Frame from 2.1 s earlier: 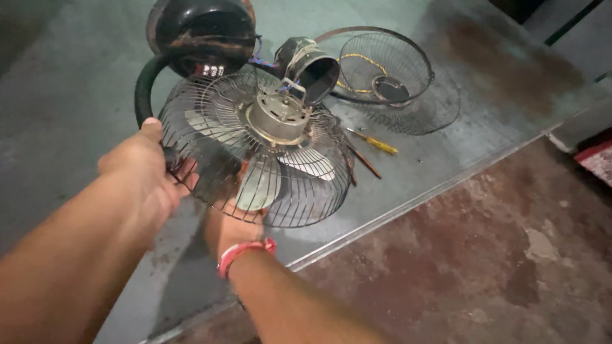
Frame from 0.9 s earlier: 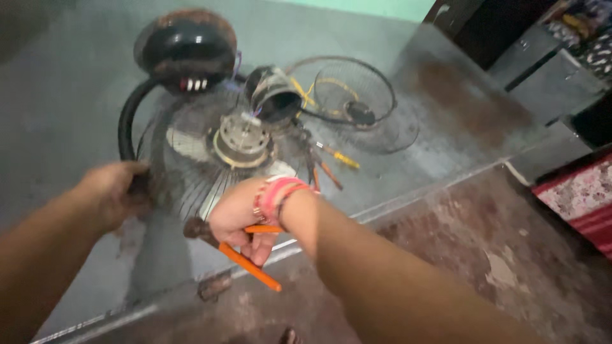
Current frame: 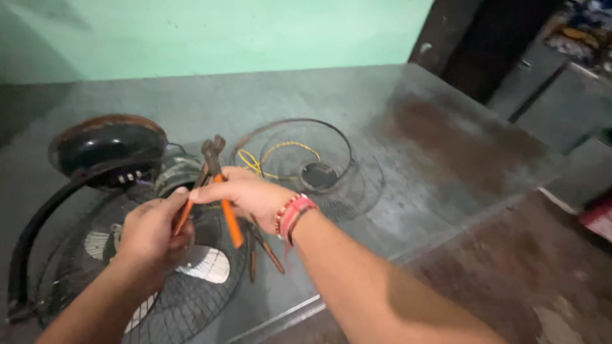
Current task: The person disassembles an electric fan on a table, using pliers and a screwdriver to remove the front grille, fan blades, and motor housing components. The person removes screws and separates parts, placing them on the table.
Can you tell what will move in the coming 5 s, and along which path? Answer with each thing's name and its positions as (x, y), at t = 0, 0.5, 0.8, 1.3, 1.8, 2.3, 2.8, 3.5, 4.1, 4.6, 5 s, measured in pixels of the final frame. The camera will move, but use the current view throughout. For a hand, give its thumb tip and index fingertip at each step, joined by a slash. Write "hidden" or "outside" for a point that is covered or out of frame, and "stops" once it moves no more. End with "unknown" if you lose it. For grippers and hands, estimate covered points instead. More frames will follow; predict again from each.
orange-handled pliers: (210, 183) (239, 226) (226, 248) (211, 218) (215, 225) (216, 226) (213, 228) (214, 226) (218, 235) (208, 239) (210, 239)
left hand: (185, 186)/(187, 213) (153, 237)/(155, 217) (170, 237)/(170, 220) (162, 249)/(160, 244) (166, 238)/(167, 226) (162, 238)/(160, 235) (158, 236)/(155, 234) (173, 238)/(153, 239) (156, 242)/(154, 240) (156, 254)/(158, 253) (150, 259)/(156, 254)
right hand: (202, 192)/(201, 189) (236, 241)/(237, 235) (246, 263)/(246, 253) (238, 240)/(230, 230) (240, 248)/(232, 237) (237, 247)/(231, 235) (235, 250)/(228, 237) (233, 249)/(222, 235) (233, 257)/(221, 237) (216, 249)/(214, 237) (222, 246)/(221, 238)

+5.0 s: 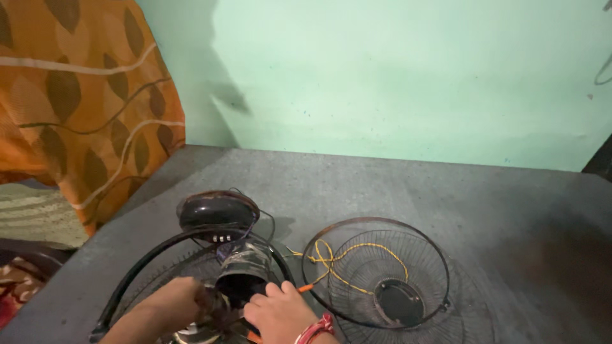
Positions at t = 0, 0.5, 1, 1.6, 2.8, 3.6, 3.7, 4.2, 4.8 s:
orange-handled pliers: (247, 317) (246, 320) (246, 319) (243, 331) (242, 323) (229, 339) (238, 340) (256, 338) (259, 329)
left hand: (198, 314)/(207, 310) (200, 320)/(207, 312) (198, 320)/(208, 313) (198, 319)/(209, 311) (204, 316)/(209, 302) (205, 310)/(219, 302) (205, 314)/(219, 305) (204, 317)/(221, 302) (212, 326)/(218, 310)
right hand: (253, 331)/(257, 320) outside/(254, 325) outside/(256, 330) outside/(248, 339) outside/(252, 324) outside outside outside/(261, 338) outside/(267, 323)

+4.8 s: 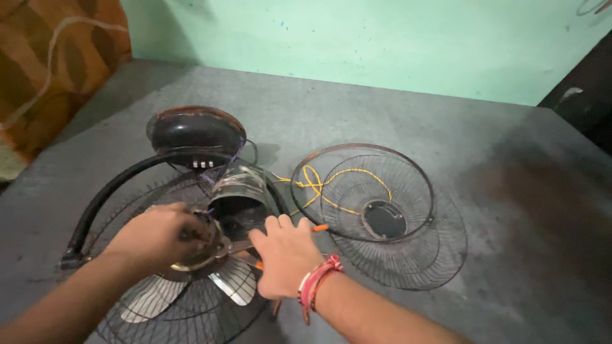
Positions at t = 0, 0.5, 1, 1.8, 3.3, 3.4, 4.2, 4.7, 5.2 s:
orange-handled pliers: (253, 248) (228, 209) (186, 210) (192, 210) (192, 210) (189, 214) (195, 211) (192, 213) (193, 216)
left hand: (202, 249)/(206, 235) (222, 216)/(229, 188) (185, 205)/(192, 198) (197, 201)/(199, 196) (187, 251)/(202, 211) (193, 252)/(206, 217) (206, 249)/(217, 225) (206, 252)/(218, 230) (208, 252)/(220, 233)
right hand: (270, 278)/(261, 244) (204, 186)/(223, 219) (217, 171)/(222, 181) (209, 173)/(221, 182) (207, 204)/(169, 156) (203, 206)/(166, 158) (184, 193)/(167, 168) (181, 198)/(157, 165) (184, 206)/(151, 167)

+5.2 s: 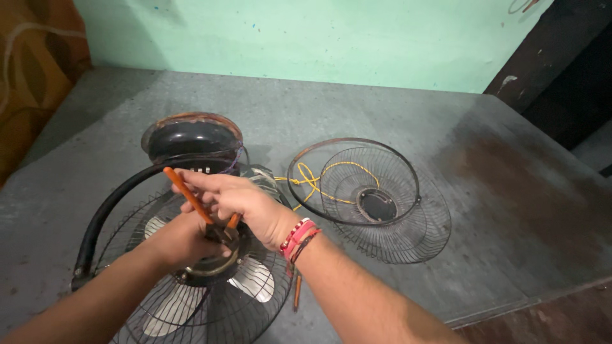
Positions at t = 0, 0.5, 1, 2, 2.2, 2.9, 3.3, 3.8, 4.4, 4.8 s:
orange-handled pliers: (214, 222) (211, 221) (216, 218) (215, 214) (218, 212) (215, 212) (226, 212) (234, 223) (227, 226) (226, 224)
left hand: (225, 256)/(233, 237) (220, 262)/(226, 243) (226, 259)/(228, 237) (242, 221)/(242, 214) (242, 221)/(243, 213) (222, 240)/(249, 220) (240, 218)/(260, 208) (236, 239)/(269, 217) (230, 230)/(249, 233) (232, 226)/(249, 230)
right hand: (221, 211)/(176, 176) (220, 211)/(175, 174) (225, 188)/(190, 174) (241, 190)/(189, 184) (245, 194)/(194, 178) (228, 213)/(207, 187) (220, 223)/(216, 194) (227, 248)/(215, 190) (198, 153)/(247, 169) (158, 162)/(204, 172)

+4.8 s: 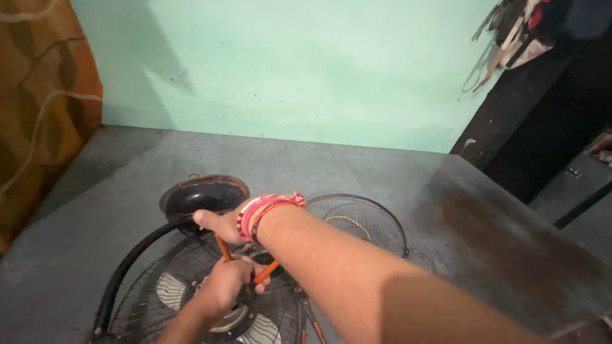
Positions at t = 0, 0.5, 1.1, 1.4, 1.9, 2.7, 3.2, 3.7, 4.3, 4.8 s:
orange-handled pliers: (243, 270) (247, 265) (247, 281) (228, 266) (229, 241) (222, 248) (223, 256) (228, 253) (236, 247) (243, 261)
left hand: (247, 272)/(261, 276) (256, 260)/(266, 262) (263, 309)/(272, 260) (261, 286)/(251, 257) (257, 244)/(226, 239) (262, 250)/(214, 239) (265, 275)/(251, 241) (260, 275)/(245, 259) (238, 252)/(228, 261) (253, 287)/(258, 256)
right hand: (193, 215)/(222, 222) (191, 245)/(222, 252) (273, 313)/(243, 257) (235, 292)/(190, 251) (205, 227)/(225, 231) (194, 231)/(246, 244) (214, 278)/(225, 234) (228, 288)/(189, 231) (211, 231)/(232, 203) (237, 266)/(215, 221)

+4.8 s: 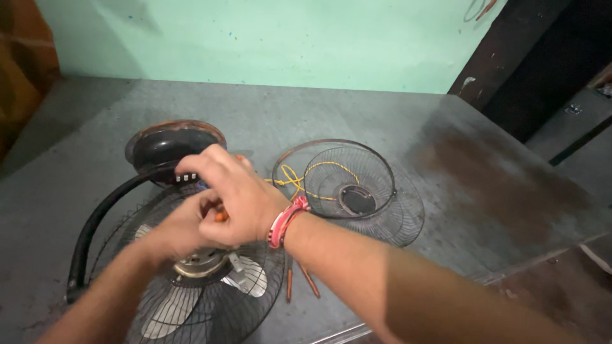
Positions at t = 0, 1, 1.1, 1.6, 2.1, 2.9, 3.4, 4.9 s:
orange-handled pliers: (221, 212) (202, 209) (199, 209) (208, 198) (210, 205) (187, 143) (164, 180) (177, 244)
left hand: (235, 238)/(241, 208) (238, 212)/(238, 199) (239, 214)/(240, 204) (227, 210)/(213, 195) (238, 231)/(232, 197) (204, 137)/(193, 146) (168, 165)/(168, 187) (190, 234)/(179, 250)
right hand: (212, 218)/(182, 171) (166, 195)/(178, 198) (160, 200)/(170, 199) (190, 199)/(228, 148) (209, 210)/(179, 169) (180, 139)/(192, 149) (218, 227)/(223, 226) (223, 246)/(236, 241)

